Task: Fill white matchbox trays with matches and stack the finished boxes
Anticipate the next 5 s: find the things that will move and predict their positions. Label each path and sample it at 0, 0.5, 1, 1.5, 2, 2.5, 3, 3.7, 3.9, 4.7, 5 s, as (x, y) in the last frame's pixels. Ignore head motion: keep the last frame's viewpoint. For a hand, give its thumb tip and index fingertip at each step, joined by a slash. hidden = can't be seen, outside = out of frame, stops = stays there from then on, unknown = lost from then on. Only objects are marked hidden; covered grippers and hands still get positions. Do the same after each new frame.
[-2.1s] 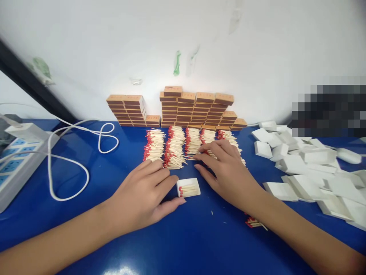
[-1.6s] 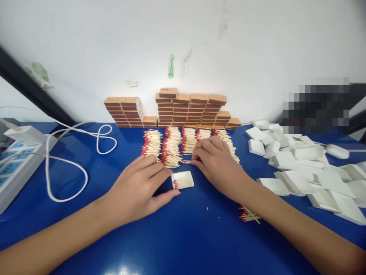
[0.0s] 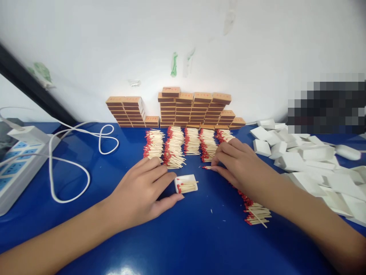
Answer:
white matchbox tray: (186, 184) (187, 183) (186, 182) (186, 181) (186, 184) (187, 185) (186, 189) (185, 193) (185, 193) (189, 187) (189, 187)
pinch of red-tipped matches: (210, 167) (193, 179) (196, 176) (197, 173) (187, 183) (191, 184) (188, 186) (186, 192) (187, 192) hidden hidden
left hand: (182, 193)/(176, 180) (183, 192)/(179, 179) (183, 191)/(177, 177) (182, 190)/(176, 178) (185, 193)/(178, 180) (184, 195)/(178, 182) (185, 198)/(181, 182) (186, 201)/(182, 189) (187, 201)/(182, 188) (184, 196)/(179, 182) (184, 197)/(179, 182)
right hand: (211, 164)/(215, 168) (201, 172)/(200, 177) (200, 173)/(203, 175) (202, 169)/(204, 173) (193, 181)/(194, 184) (200, 180)/(201, 185) (195, 184)/(193, 188) (192, 190)/(192, 200) (192, 190)/(193, 200) (213, 161)/(212, 165) (213, 162)/(214, 164)

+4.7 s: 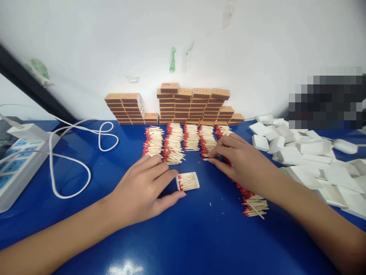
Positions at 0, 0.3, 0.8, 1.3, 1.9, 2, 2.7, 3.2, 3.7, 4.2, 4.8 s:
pinch of red-tipped matches: (207, 160) (208, 160) (208, 160) (208, 160) (207, 162) (207, 162) (187, 179) hidden hidden hidden hidden
right hand: (212, 157)/(211, 160) (212, 157)/(213, 160) (211, 157)/(210, 160) (212, 158)/(209, 158) (212, 159)/(214, 163) (211, 159)/(213, 163) (196, 176)/(194, 183) (216, 154)/(214, 157) (215, 157)/(216, 161) (212, 162)/(212, 166) (212, 161)/(214, 166)

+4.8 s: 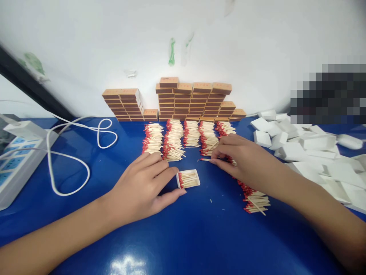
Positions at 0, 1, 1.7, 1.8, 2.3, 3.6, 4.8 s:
pinch of red-tipped matches: (206, 160) (208, 161) (205, 163) (206, 163) (206, 163) (190, 174) hidden
right hand: (213, 157)/(214, 162) (210, 158)/(218, 164) (209, 161)/(213, 164) (208, 162)/(210, 160) (209, 159)/(214, 164) (196, 170)/(196, 175) (210, 157)/(214, 161)

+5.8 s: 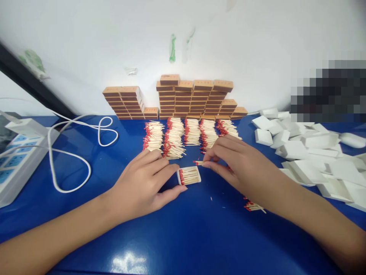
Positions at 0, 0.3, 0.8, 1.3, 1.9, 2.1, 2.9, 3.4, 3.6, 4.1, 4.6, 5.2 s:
pinch of red-tipped matches: (200, 163) (188, 177) (188, 178) hidden hidden hidden hidden hidden hidden hidden hidden hidden
pinch of red-tipped matches: hidden hidden hidden (209, 153) (210, 155) (210, 155) (209, 156) (209, 160) (209, 160) (191, 176) (190, 178) hidden
right hand: (204, 161)/(209, 165) (196, 173)/(197, 180) (193, 175)/(195, 183) (215, 152)/(215, 153) (217, 154)/(218, 158) (215, 153)/(215, 153) (214, 153)/(218, 159) (213, 158)/(214, 161) (212, 157)/(217, 163) (199, 173)/(200, 178) (196, 171)/(197, 177) (216, 150)/(212, 151)

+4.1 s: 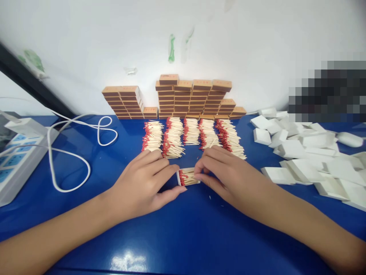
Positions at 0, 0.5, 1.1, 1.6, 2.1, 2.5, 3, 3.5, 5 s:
pinch of red-tipped matches: hidden hidden hidden (206, 150) (209, 154) (207, 151) (195, 166) (188, 176) hidden
single wooden match: hidden hidden hidden (209, 152) (208, 155) (201, 160) (194, 161) (194, 161) (202, 155)
right hand: (198, 172)/(199, 177) (195, 170)/(196, 176) (214, 149)/(211, 151) (214, 151)/(214, 153) (212, 152)/(217, 157) (212, 149)/(214, 154) (203, 163)/(206, 168) (195, 175)/(197, 181) (208, 154)/(211, 158)

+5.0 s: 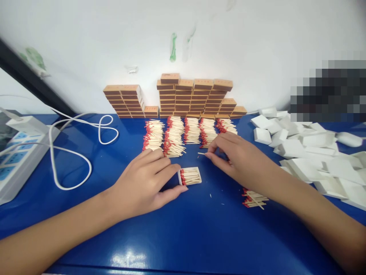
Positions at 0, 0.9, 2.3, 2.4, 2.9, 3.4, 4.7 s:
single wooden match: (203, 154) (210, 163) (206, 157) (206, 157) (206, 158) (206, 162) hidden
pinch of red-tipped matches: hidden hidden (208, 149) (208, 149) (207, 155) (207, 156) (205, 162)
right hand: (209, 153)/(211, 156) (214, 157)/(210, 160) (211, 149)/(209, 150) (212, 149)/(209, 151) (210, 154)/(213, 158) (211, 157)/(212, 156) (211, 160)/(213, 164)

